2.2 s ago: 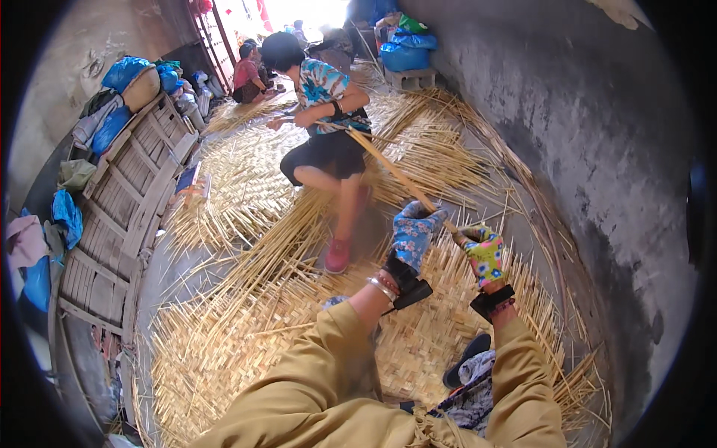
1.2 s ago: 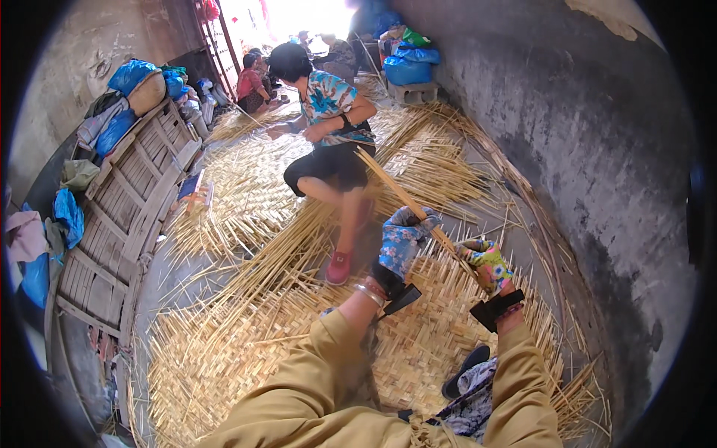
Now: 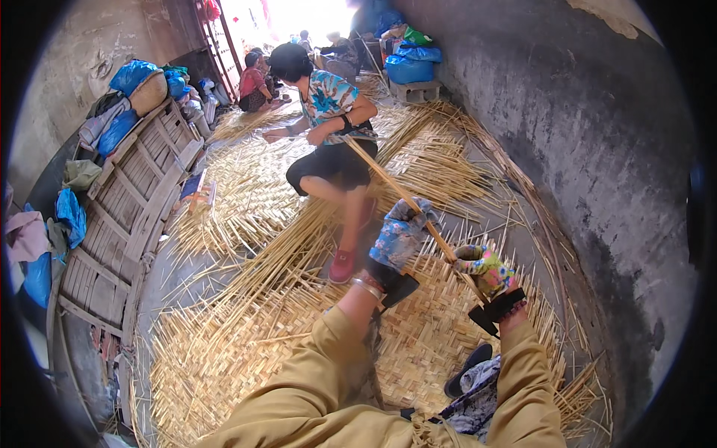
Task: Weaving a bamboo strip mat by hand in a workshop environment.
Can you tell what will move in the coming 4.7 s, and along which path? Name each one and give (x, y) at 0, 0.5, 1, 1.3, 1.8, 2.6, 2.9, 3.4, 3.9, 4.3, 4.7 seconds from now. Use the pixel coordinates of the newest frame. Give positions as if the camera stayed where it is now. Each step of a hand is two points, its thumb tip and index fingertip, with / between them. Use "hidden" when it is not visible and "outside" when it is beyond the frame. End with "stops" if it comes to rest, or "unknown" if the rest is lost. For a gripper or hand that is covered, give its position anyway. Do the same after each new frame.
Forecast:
long flat bamboo strip: (441, 242) (449, 235) (436, 243) (446, 238) (445, 239) (441, 234) (465, 239) (491, 254) (500, 281) (510, 280) (510, 284)
left hand: (424, 220)/(424, 203) (437, 220)/(436, 212) (393, 201)/(392, 198) (401, 203)/(398, 200) (419, 210)/(417, 207) (432, 219)/(433, 208) (442, 220)/(444, 208) (466, 243)/(466, 239) (452, 277)/(449, 270) (450, 282)/(453, 279) (458, 285)/(453, 281)
right hand: (459, 262)/(454, 255) (460, 248)/(458, 244) (460, 257)/(458, 256) (470, 259)/(467, 251) (463, 251)/(462, 247) (451, 244)/(451, 239) (480, 255)/(479, 250) (511, 266)/(510, 270) (503, 300)/(504, 299) (504, 295)/(503, 295) (501, 295)/(499, 295)

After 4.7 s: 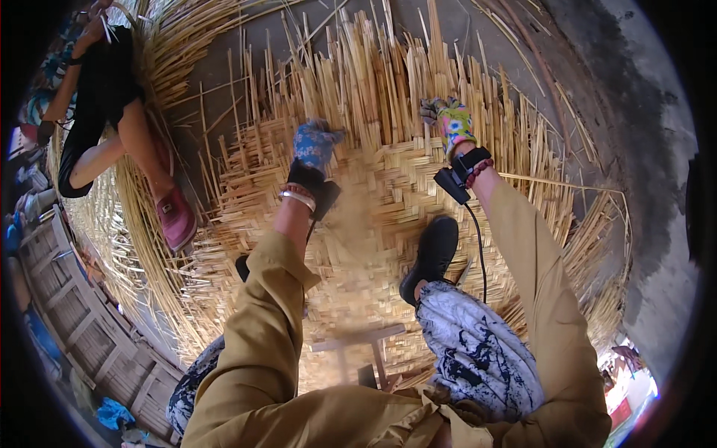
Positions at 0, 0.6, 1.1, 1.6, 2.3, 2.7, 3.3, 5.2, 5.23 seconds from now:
long flat bamboo strip: (440, 74) (424, 75) (420, 72) (423, 73) (427, 59) (430, 58) (398, 60) (377, 89) (377, 89)
left hand: (341, 133)/(329, 126) (352, 124)/(345, 115) (355, 126)/(349, 118) (355, 123)/(349, 113) (354, 116)/(348, 106) (355, 115)/(346, 109) (356, 111)/(349, 104) (338, 87)/(331, 74) (336, 88)/(327, 75)
right hand: (432, 102)/(428, 100) (421, 106)/(421, 106) (425, 103)/(421, 100) (436, 110)/(431, 104) (442, 108)/(432, 101) (442, 103)/(427, 98) (457, 106)/(440, 96) (445, 84)/(426, 85) (446, 84)/(427, 85)

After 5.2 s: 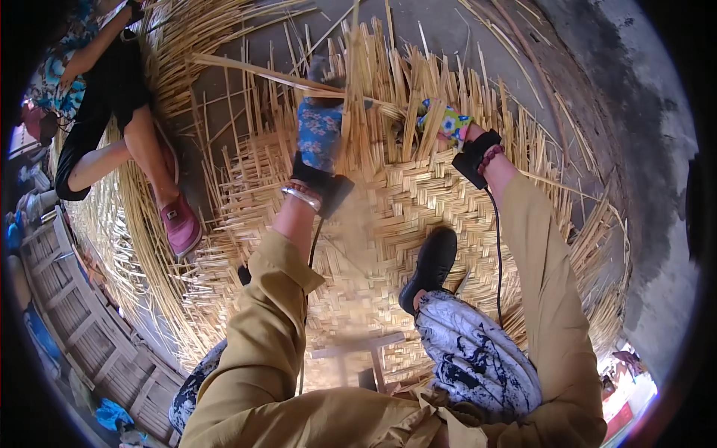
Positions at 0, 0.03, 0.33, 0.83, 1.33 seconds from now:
long flat bamboo strip: (379, 103) (378, 102) (363, 99) (380, 131) (381, 137)
left hand: (340, 101)/(333, 88) (338, 102)/(329, 88) (322, 88)/(310, 74) (300, 131)/(292, 126) (311, 98)/(296, 80)
right hand: (446, 97)/(427, 98) (446, 97)/(427, 98) (447, 110)/(434, 111) (426, 126)/(425, 124) (433, 138)/(437, 134)

